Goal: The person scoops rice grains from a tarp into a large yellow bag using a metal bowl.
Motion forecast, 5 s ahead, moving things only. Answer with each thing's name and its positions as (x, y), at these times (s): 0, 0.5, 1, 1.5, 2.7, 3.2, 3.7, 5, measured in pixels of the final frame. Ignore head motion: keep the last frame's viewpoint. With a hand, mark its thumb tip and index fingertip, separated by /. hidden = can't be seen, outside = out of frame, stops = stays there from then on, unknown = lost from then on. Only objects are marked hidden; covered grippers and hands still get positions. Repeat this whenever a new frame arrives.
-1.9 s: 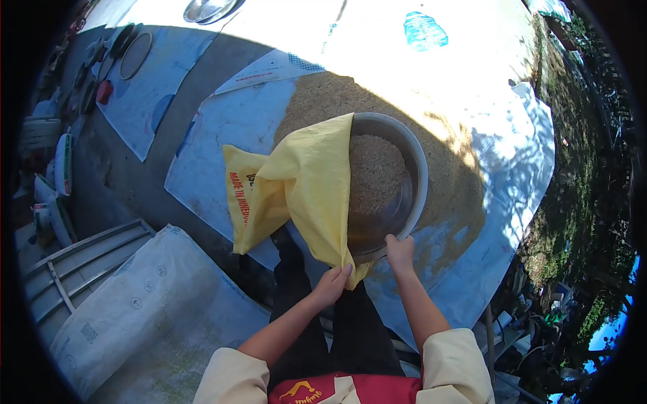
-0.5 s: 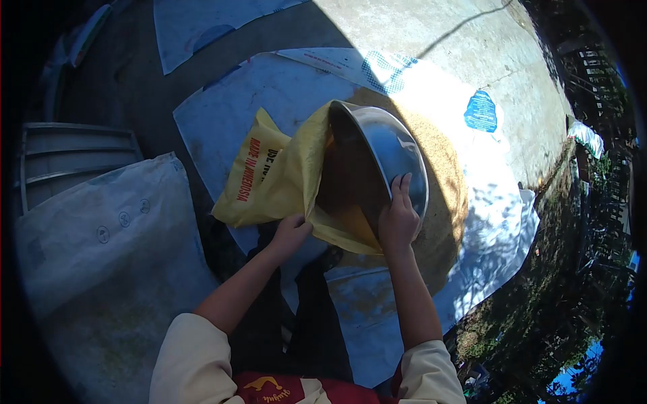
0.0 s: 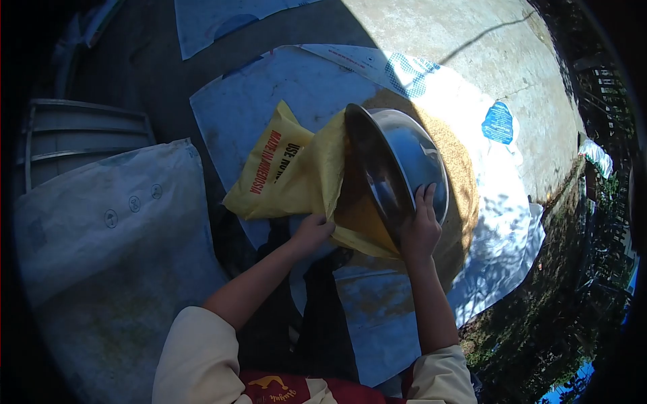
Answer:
large metal bowl: (397, 174) (415, 192) (474, 209) (453, 209) stops
large yellow woven bag: (298, 177) (300, 175) (335, 187) (337, 191) (289, 148) (213, 95) (193, 69) (211, 100)
left hand: (331, 229)/(334, 226) (333, 234)/(337, 234) (336, 232)/(336, 235) (331, 250)/(332, 249) (127, 119)/(158, 114) unknown
right hand: (419, 213)/(424, 188) (458, 241)/(466, 226) (483, 267)/(481, 265) (435, 235)/(432, 232) (417, 228)/(395, 222) unknown

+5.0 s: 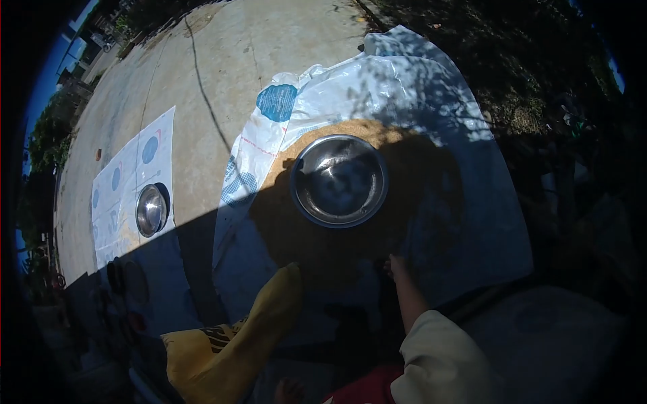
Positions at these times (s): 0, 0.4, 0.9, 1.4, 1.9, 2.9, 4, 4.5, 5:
large metal bowl: (339, 181) (339, 181) (334, 193) (335, 309) (340, 318) (360, 256) (352, 197) (351, 185) (350, 184)
left hand: (282, 383)/(289, 378) (353, 346)/(349, 344) (335, 304)/(335, 304) (323, 334)/(313, 333) (326, 342)/(319, 340) (357, 299)/(352, 297) (340, 234)/(338, 232) (333, 240)/(334, 238) (248, 299)/(240, 297)
right hand: (389, 251)/(387, 256) (380, 206)/(383, 207) (366, 215)/(369, 217) (381, 312)/(381, 312) (372, 313)/(375, 312) (397, 254)/(397, 255) (396, 206)/(396, 205) (389, 208)/(387, 211) (339, 235)/(342, 238)

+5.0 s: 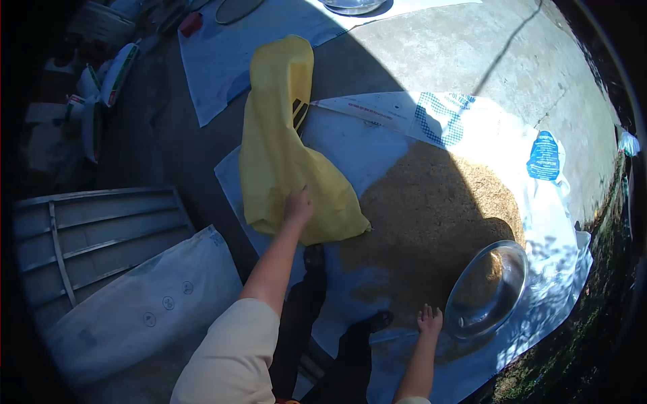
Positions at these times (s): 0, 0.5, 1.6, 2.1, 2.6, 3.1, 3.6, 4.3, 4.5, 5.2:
large metal bowl: (486, 289) (486, 289) (486, 289) (486, 289) (486, 291) (472, 314) (379, 345) (420, 278) (416, 295) (336, 321)
large yellow woven bag: (288, 157) (280, 140) (309, 199) (336, 248) (398, 286) (375, 272) (337, 254) (305, 254) (306, 249) (317, 227)
left hand: (313, 203)/(308, 185) (298, 151)/(292, 140) (318, 180)/(290, 137) (323, 250)/(320, 238) (409, 312)/(405, 303) (382, 305)/(383, 298) (370, 303)/(375, 305) (295, 291)/(287, 276) (296, 266)/(292, 254) (316, 287)/(311, 272)
right hand: (440, 308)/(432, 306) (349, 202)/(365, 201) (284, 274)/(284, 253) (394, 332)/(401, 319) (459, 323)/(453, 318) (448, 363)/(450, 361) (416, 377)/(415, 372) (435, 342)/(438, 338) (435, 359)/(437, 355) (385, 352)/(384, 347)

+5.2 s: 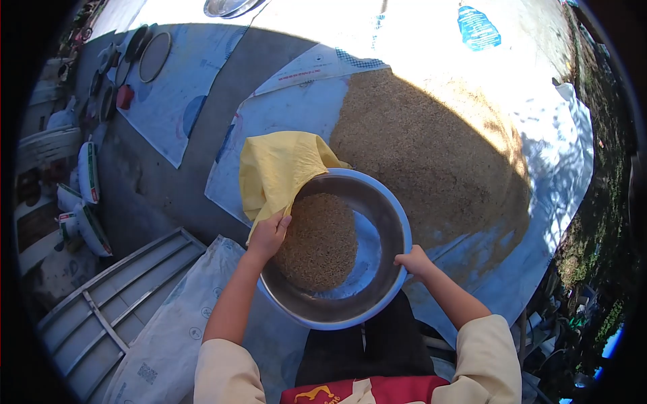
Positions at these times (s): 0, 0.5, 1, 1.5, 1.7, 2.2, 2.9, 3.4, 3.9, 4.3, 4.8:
large metal bowl: (335, 249) (360, 197) (336, 187) (351, 209) (375, 212) (356, 191) (360, 190) (197, 313) (146, 333) (119, 345) (69, 303)
large yellow woven bag: (280, 177) (271, 189) (272, 211) (297, 221) (308, 220) (300, 222) (319, 220) (276, 205) (251, 201) (259, 224) (276, 228)
left hand: (290, 219)/(284, 210) (289, 247)/(290, 244) (326, 248)/(337, 245) (274, 214)/(273, 208) (315, 217)/(303, 219) (337, 194)/(325, 207) (210, 262)/(230, 217) (122, 393)/(121, 364) (125, 330)/(131, 319) (113, 325)/(123, 315) (110, 305)/(124, 298)
right hand: (398, 261)/(397, 258) (411, 235)/(410, 231) (370, 247)/(373, 237) (397, 246)/(394, 224) (399, 246)/(403, 227) (380, 248)/(390, 227) (382, 215)/(376, 191) outside outside unknown

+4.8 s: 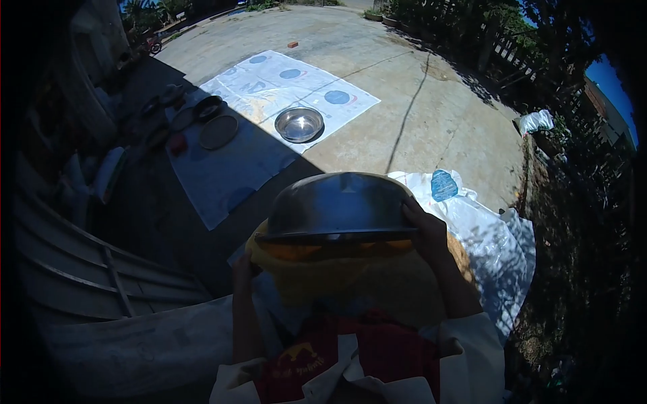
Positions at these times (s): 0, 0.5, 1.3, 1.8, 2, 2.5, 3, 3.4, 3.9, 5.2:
large metal bowl: (339, 210) (406, 215) (408, 334) (419, 359) (411, 360) (392, 345) (403, 320) (403, 309) (405, 305) (399, 305)
large yellow woven bag: (329, 271) (308, 264) (328, 245) (350, 247) (350, 248) (351, 253) stops
left hand: (249, 250)/(255, 255) (272, 243)/(272, 249) (322, 276)/(315, 275) (391, 298)/(386, 301) (396, 309)/(389, 310) (375, 337)/(370, 335) (379, 320)/(376, 321) (381, 308)/(379, 305) (385, 301)/(384, 298) (368, 313)/(368, 309)
right hand: (409, 224)/(404, 207) (476, 249)/(481, 240) (424, 370)/(424, 371) (413, 387)/(409, 390) (406, 385)/(401, 389) (388, 374)/(388, 375) (415, 342)/(414, 344) (412, 334)/(412, 334) (416, 328)/(416, 329) (407, 335)/(407, 336)

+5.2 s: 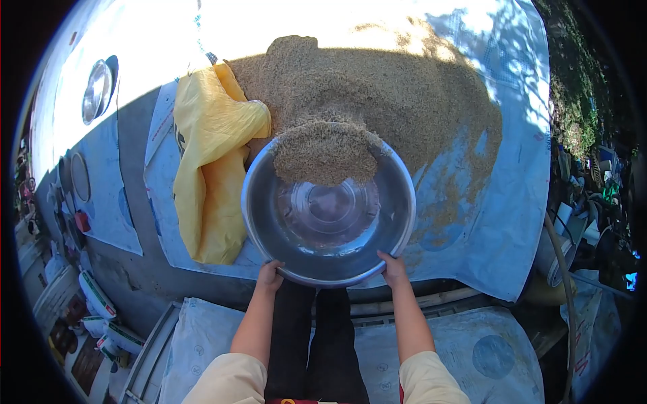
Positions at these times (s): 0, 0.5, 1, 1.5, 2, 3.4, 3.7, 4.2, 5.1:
large metal bowl: (329, 205) (355, 134) (360, 75) (359, 69) (359, 69) (359, 69) (359, 69) (359, 69) (273, 174)
large yellow woven bag: (214, 162) (214, 162) (210, 151) (209, 158) (211, 160) (203, 172) (208, 170) (221, 164) (207, 185)
left hand: (282, 261)/(281, 251) (277, 164)/(279, 155) (202, 151)/(199, 131) (183, 191)/(179, 176) (207, 186)/(193, 176) (143, 215)/(136, 209) (131, 188)/(145, 209) (139, 175)/(161, 194) (202, 199)/(218, 217)
right hand: (379, 252)/(383, 244) (388, 210)/(391, 201) (342, 136)/(340, 134) (338, 124)/(323, 130) (275, 172)/(294, 165) (185, 299)/(165, 303) (204, 233)/(200, 213) (379, 137)/(372, 143) (354, 229)/(356, 215)

